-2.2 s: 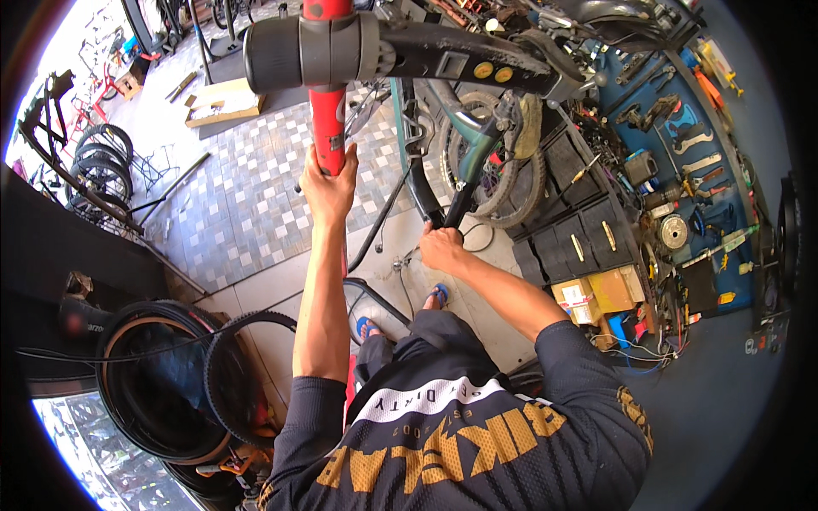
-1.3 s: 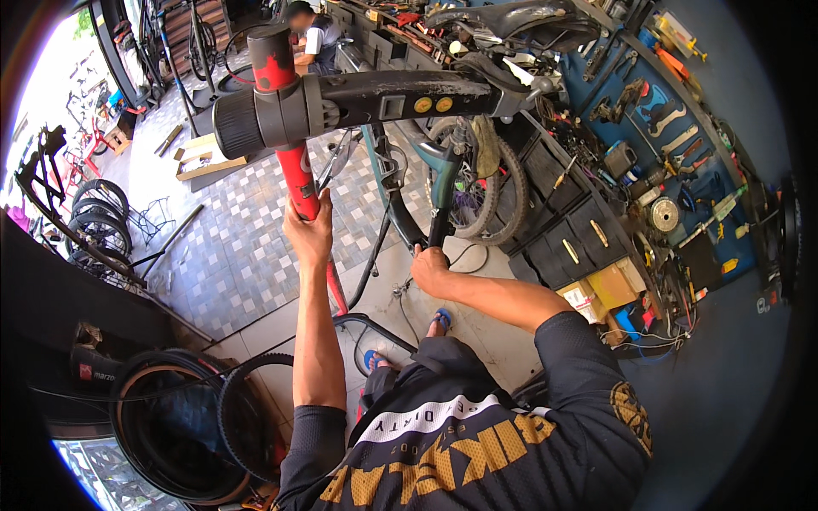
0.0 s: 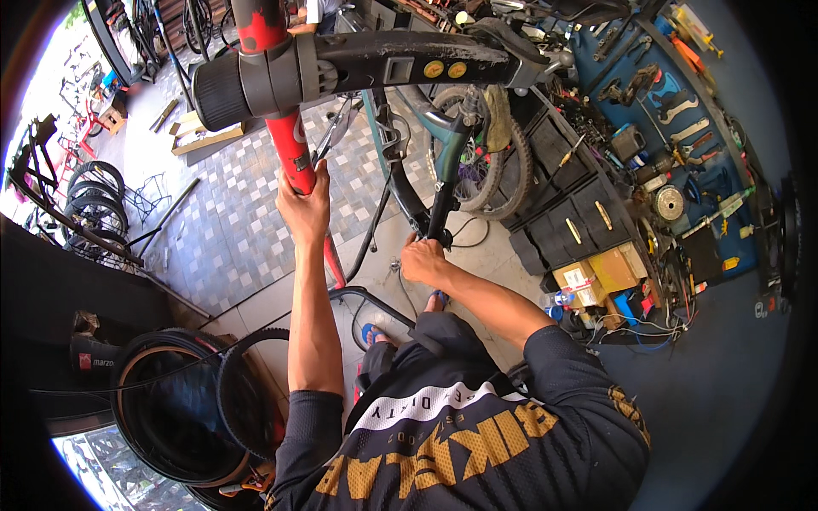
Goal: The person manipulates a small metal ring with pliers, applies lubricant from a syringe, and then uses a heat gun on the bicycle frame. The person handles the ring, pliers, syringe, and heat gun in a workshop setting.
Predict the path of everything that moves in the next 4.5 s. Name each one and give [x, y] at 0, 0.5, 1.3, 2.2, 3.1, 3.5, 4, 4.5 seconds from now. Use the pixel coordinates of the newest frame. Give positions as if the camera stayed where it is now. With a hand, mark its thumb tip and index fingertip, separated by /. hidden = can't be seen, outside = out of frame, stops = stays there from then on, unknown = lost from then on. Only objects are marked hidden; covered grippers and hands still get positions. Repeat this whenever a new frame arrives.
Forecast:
red bicycle repair stand: [293, 153] [294, 154] [283, 155] [282, 153] [262, 140] [235, 126] [240, 131] [234, 124]
teal and black bicycle main frame: [419, 153] [419, 153] [421, 155] [418, 147] [403, 152] [381, 148] stops
left hand: [323, 163]/[304, 166] [323, 163]/[304, 169] [330, 162]/[309, 165] [331, 162]/[312, 168] [294, 156]/[280, 160] [260, 141]/[252, 148] [261, 147]/[257, 155] [322, 279]/[299, 281]
right hand: [414, 263]/[417, 232] [412, 257]/[419, 226] [417, 258]/[422, 222] [414, 257]/[421, 222] [416, 284]/[416, 251] [455, 306]/[455, 295] [444, 284]/[455, 288] [399, 294]/[392, 295]

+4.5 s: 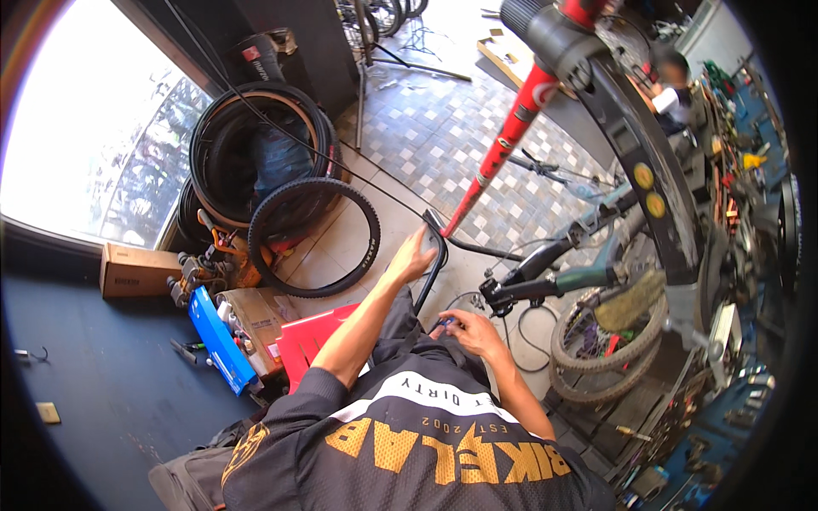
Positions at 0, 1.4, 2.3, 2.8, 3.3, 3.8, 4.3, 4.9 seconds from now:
black bicycle rear triangle: outside outside outside outside [254, 15] [196, 359] [342, 481] outside
left hand: [436, 248]/[426, 226] [310, 164]/[314, 174] [317, 167]/[323, 174] [316, 162]/[322, 169] [349, 243]/[358, 241] [383, 354]/[382, 347] [459, 475]/[420, 471] [537, 468]/[550, 465]
right hand: [448, 326]/[444, 320] outside outside unknown

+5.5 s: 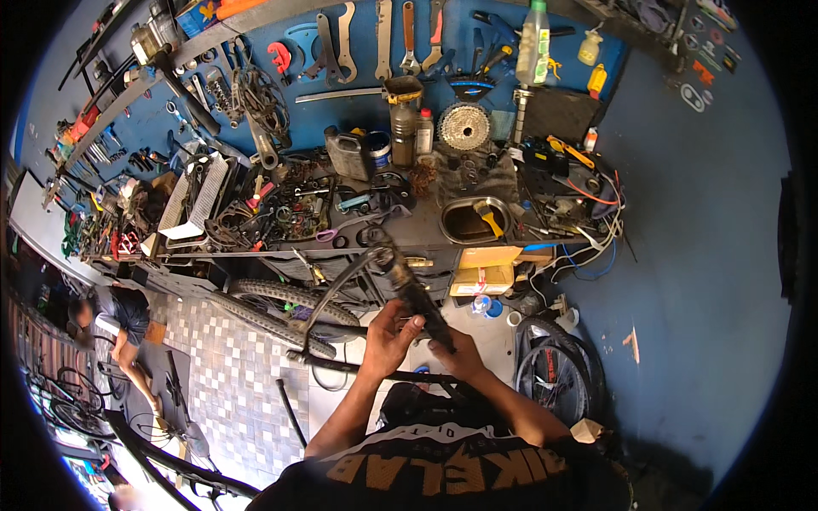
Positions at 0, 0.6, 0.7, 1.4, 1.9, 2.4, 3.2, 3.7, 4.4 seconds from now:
black bicycle rear triangle: [377, 313] [350, 324] [347, 337] [326, 368] [332, 345] [342, 313] [376, 320] [400, 267] [417, 249]
light blue grease syringe: [354, 202] [354, 202] [354, 202] [354, 202] [349, 200] [344, 199] [453, 181] [484, 135] [490, 136]
left hand: [417, 318]/[412, 299] [365, 281]/[377, 293] [360, 292]/[373, 308] [365, 312]/[366, 323] [371, 290]/[374, 302] [388, 259]/[386, 269] [427, 265]/[427, 277] [456, 220]/[450, 235] [480, 202]/[461, 219]
right hand: [428, 345]/[432, 341] [432, 307]/[421, 296] [439, 293]/[433, 291] [440, 250]/[439, 250] [349, 210]/[340, 203] [349, 201]/[337, 189] [448, 149]/[434, 151] [504, 100]/[474, 106] [500, 116]/[482, 127]

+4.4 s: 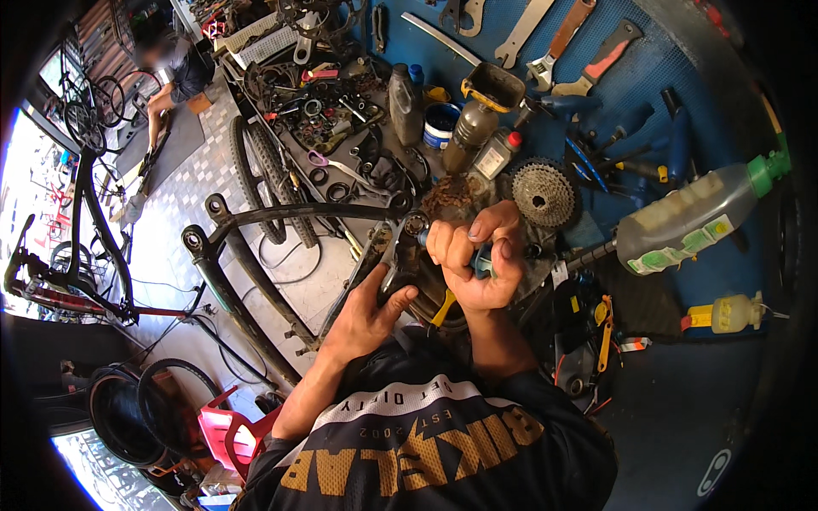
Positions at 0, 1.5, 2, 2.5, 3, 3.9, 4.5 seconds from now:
black bicycle rear triangle: [307, 262] [310, 269] [305, 272] [301, 265] [313, 263] [316, 266] [331, 262]
light blue grease syringe: [470, 257] [480, 270] [477, 249] [475, 235] [473, 224] stops
small metal ring: hidden hidden [494, 246] [476, 245] [438, 214] [463, 229] hidden
left hand: [416, 291]/[394, 280] [416, 302]/[401, 294] [387, 288]/[377, 300] [384, 276]/[376, 286] [407, 281]/[401, 280] [411, 281]/[400, 280] [422, 275]/[412, 279]
right hand: [516, 251]/[478, 233] [525, 264]/[482, 258] [518, 207]/[519, 205] [478, 250]/[483, 243] [447, 220]/[446, 213] [467, 225]/[473, 226] [519, 197]/[522, 154]

